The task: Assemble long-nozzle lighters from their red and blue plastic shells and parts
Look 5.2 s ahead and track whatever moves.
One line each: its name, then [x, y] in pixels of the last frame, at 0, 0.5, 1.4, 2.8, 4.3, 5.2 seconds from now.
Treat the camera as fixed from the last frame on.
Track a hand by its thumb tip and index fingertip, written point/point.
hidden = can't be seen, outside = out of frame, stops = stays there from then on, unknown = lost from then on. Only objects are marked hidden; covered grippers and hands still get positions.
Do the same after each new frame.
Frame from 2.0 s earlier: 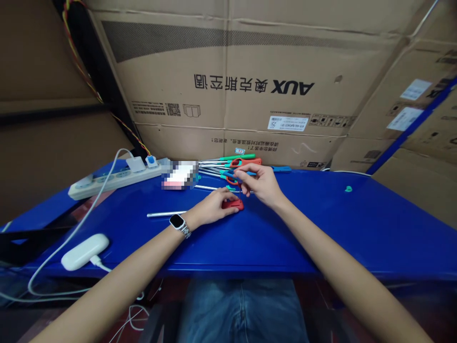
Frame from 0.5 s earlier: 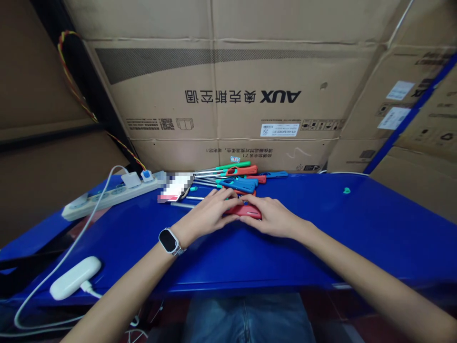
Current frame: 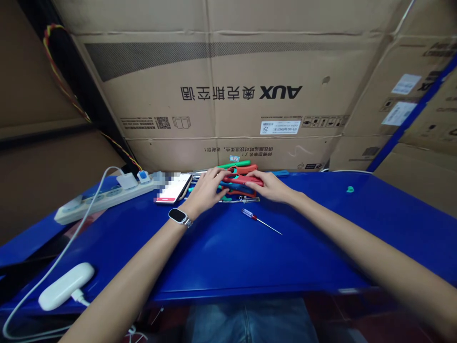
blue lighter shell half: [278, 173] [278, 173] [278, 173] [280, 178] [229, 225] [221, 225]
blue lighter shell half: [278, 172] [278, 172] [278, 172] [280, 176] [222, 209] [207, 195]
left hand: [228, 186]/[233, 174] [225, 187]/[230, 182] [222, 187]/[228, 184] [268, 181]/[270, 178] [223, 218]/[224, 202] [203, 198]/[201, 189]
right hand: [247, 183]/[245, 181] [252, 194]/[246, 185] [246, 180]/[239, 175] [282, 184]/[280, 175] [233, 203]/[229, 205] [230, 229]/[230, 208]

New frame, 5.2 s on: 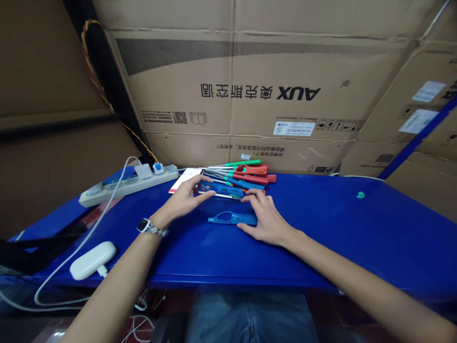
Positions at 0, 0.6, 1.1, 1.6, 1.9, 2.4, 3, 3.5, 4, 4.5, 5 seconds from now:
blue lighter shell half: [233, 219] [232, 205] [234, 215] [236, 216] [236, 216] [236, 216] [236, 216] [236, 216] [236, 216] [232, 217] [231, 218]
blue lighter shell half: [220, 190] [248, 185] [242, 179] [248, 181] stops
metal nozzle with lighter mechanism: [227, 197] [227, 197] [227, 197] [231, 196] [236, 197] [234, 187] [228, 197] [224, 202] [224, 207] [223, 216] [223, 217]
left hand: [216, 192]/[213, 184] [223, 207]/[221, 199] [225, 222]/[224, 211] [220, 199]/[223, 198] [229, 196]/[228, 198] [228, 190]/[234, 188] [220, 199]/[219, 205] [213, 205]/[215, 210] [219, 205]/[216, 209] [230, 221]/[232, 220] [226, 218]/[228, 219]
right hand: [240, 224]/[240, 203] [267, 188]/[266, 184] [247, 181]/[248, 179] [259, 189]/[256, 190] [261, 203]/[256, 200] [258, 200]/[258, 199] [248, 202]/[248, 201] [241, 211]/[240, 208] [238, 216]/[238, 217] [238, 218]/[236, 220] [240, 219]/[234, 219]

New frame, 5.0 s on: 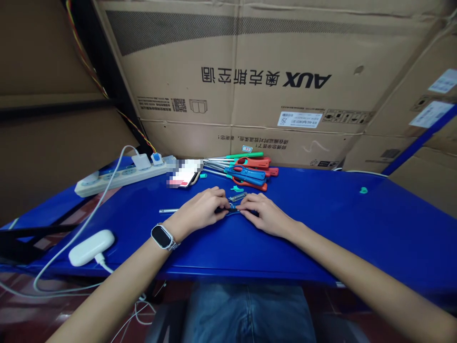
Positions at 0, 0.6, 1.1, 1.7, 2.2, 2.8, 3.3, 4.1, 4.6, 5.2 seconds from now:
blue lighter shell half: [233, 211] [235, 211] [242, 209] [240, 210] [244, 211] [241, 211] [241, 212] [245, 211] [237, 212] [231, 213]
metal nozzle with lighter mechanism: [224, 210] [225, 210] [230, 209] [232, 204] [235, 205] [233, 208] [234, 209] [242, 208] [232, 207] [225, 208]
left hand: [227, 211]/[229, 211] [230, 213]/[230, 213] [234, 216]/[230, 221] [237, 207]/[236, 201] [238, 208]/[239, 205] [240, 218]/[242, 207] [242, 218]/[242, 209] [239, 218]/[244, 210] [230, 214]/[236, 198] [221, 213]/[228, 210]
right hand: [241, 212]/[235, 212] [242, 218]/[234, 212] [240, 199]/[234, 196] [243, 204]/[244, 203] [246, 207]/[247, 206] [251, 210]/[246, 208] [253, 209]/[248, 207] [252, 210]/[245, 208] [252, 214]/[246, 208] [237, 207]/[235, 210]

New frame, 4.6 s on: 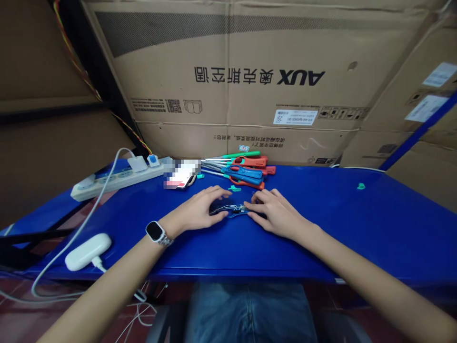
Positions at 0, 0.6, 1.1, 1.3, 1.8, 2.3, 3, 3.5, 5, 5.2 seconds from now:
left hand: [227, 214]/[233, 198] [218, 214]/[225, 210] [219, 209]/[223, 212] [219, 206]/[222, 211] [216, 211]/[222, 210] [217, 209]/[220, 210] [221, 205]/[221, 210] [224, 208]/[228, 209] [220, 211]/[225, 212] [219, 211]/[224, 212]
right hand: [249, 213]/[243, 208] [234, 207]/[233, 209] [234, 206]/[234, 210] [235, 207]/[233, 210] [237, 206]/[234, 210] stops

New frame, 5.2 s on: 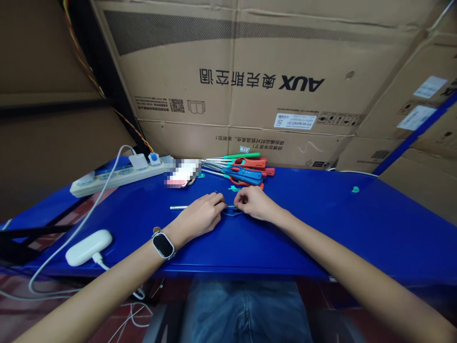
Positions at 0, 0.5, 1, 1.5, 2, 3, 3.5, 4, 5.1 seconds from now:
green plastic trigger: [234, 189] [234, 189] [234, 189] [233, 187] [232, 190] [231, 193] [236, 198] [231, 200] [233, 206]
left hand: [219, 210]/[224, 211] [221, 213]/[230, 211] [232, 218]/[230, 208] [233, 213]/[230, 206] [232, 212]/[229, 206] [227, 192]/[231, 182] [228, 204]/[236, 200] [226, 200]/[230, 198] [229, 203]/[230, 204]
right hand: [239, 205]/[235, 208] [240, 206]/[235, 208] [239, 205]/[235, 206] [237, 191]/[236, 189] [237, 192]/[236, 193] [233, 194]/[229, 192] [233, 191]/[235, 192] [230, 198]/[229, 198] [239, 204]/[235, 205]

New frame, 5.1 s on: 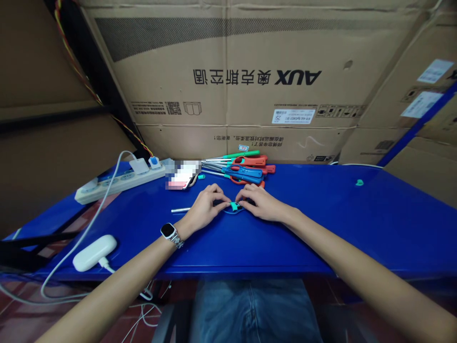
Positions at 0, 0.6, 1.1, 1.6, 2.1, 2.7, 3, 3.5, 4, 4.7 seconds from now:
metal nozzle with lighter mechanism: [224, 206] [222, 206] [226, 205] [223, 208] [226, 202] [230, 202] stops
left hand: [230, 203]/[232, 204] [228, 209]/[230, 206] [229, 212]/[227, 213] [224, 211]/[230, 208] [223, 202]/[224, 203] [231, 212]/[231, 215] [234, 211]/[232, 214] [231, 209]/[232, 211] [227, 207]/[234, 202] [229, 205]/[234, 207]

